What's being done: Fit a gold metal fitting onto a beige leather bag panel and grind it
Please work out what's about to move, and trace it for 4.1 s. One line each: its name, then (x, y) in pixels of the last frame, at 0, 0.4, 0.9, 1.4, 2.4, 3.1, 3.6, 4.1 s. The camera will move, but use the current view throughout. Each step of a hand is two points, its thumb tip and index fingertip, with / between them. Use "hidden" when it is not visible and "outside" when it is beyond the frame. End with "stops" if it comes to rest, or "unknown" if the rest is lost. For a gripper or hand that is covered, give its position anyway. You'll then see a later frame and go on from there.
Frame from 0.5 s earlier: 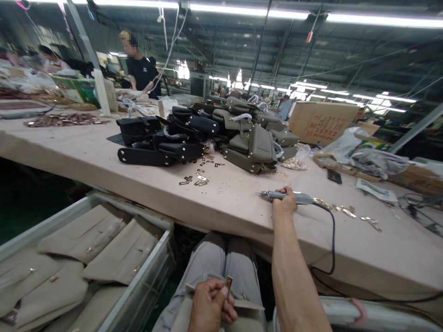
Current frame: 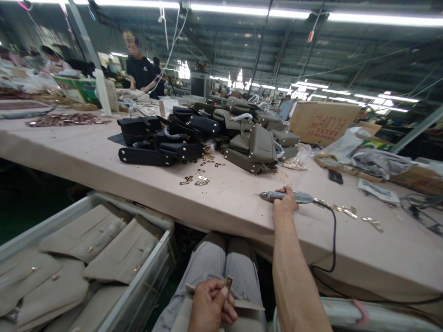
grey corded rotary tool: (288, 196) (288, 197) (289, 197) (289, 197) (290, 256) (269, 268) (260, 267) (274, 266)
beige leather bag panel: (221, 315) (222, 316) (222, 316) (221, 315) outside outside outside outside
gold metal fitting: (228, 283) (228, 282) (228, 283) (227, 282) (230, 284) (229, 286) (229, 290) (233, 291)
left hand: (232, 281)/(231, 295) (231, 281)/(230, 294) (231, 280)/(230, 294) (230, 282)/(230, 295) (235, 284)/(233, 296) (234, 284)/(231, 294) (234, 288)/(234, 305) (237, 286)/(236, 301)
right hand: (287, 186)/(290, 191) (288, 185)/(291, 191) (287, 186)/(291, 192) (288, 187)/(291, 192) (277, 239)/(287, 241) (247, 255)/(253, 254) (232, 266)/(238, 264) (254, 274)/(256, 265)

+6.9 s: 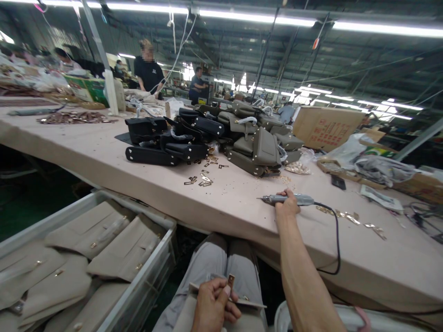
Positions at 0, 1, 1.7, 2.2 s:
grey corded rotary tool: (288, 200) (300, 264) (279, 288) (266, 293)
beige leather bag panel: (225, 315) (197, 293) outside outside
left hand: (232, 281)/(233, 292) (232, 262)/(232, 264) (234, 288)/(239, 288) (233, 291)/(239, 294)
right hand: (286, 190)/(293, 196) (296, 240)/(303, 244) (259, 270)/(265, 270) (237, 282)/(243, 278)

